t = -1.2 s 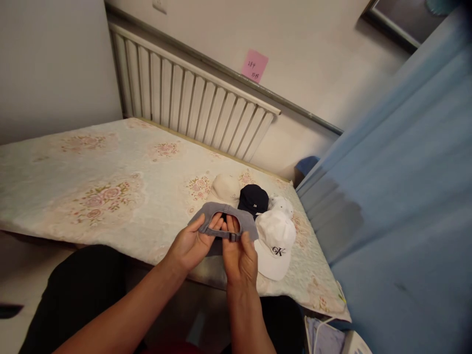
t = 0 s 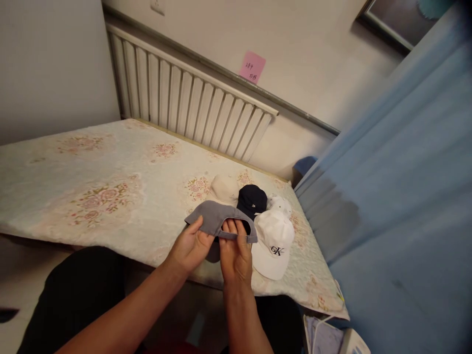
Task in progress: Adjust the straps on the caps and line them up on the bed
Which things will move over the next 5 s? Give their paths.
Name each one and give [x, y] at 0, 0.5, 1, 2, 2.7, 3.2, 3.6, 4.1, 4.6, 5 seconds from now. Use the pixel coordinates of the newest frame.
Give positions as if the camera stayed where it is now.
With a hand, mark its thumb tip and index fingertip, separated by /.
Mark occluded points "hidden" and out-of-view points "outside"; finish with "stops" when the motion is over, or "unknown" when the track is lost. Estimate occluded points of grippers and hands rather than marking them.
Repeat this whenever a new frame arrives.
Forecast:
gray baseball cap with white lettering: [219, 222] [224, 226] [225, 228] [186, 221] [185, 234] [208, 248] [231, 232] [235, 226] stops
left hand: [202, 216]/[210, 206] [203, 219]/[211, 208] [197, 215]/[208, 208] [204, 222]/[207, 217] unknown
right hand: [243, 229]/[238, 216] [230, 230]/[230, 231] [238, 234]/[240, 223] [225, 256]/[220, 263] [209, 254]/[198, 249] [231, 264]/[228, 248] [253, 240]/[253, 222] [246, 243]/[244, 237] unknown

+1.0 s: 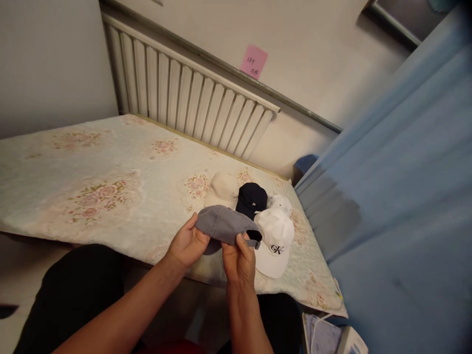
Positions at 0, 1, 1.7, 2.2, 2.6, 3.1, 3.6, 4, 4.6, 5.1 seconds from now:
gray baseball cap with white lettering: [226, 226] [185, 220] [185, 233] [208, 247] [232, 231] [235, 224] [233, 228] stops
left hand: [197, 213]/[208, 206] [204, 221]/[207, 215] unknown
right hand: [239, 233]/[241, 221] [225, 255]/[220, 262] [209, 254]/[197, 248] [232, 263]/[229, 248] [254, 239]/[253, 221] [246, 241]/[244, 235] unknown

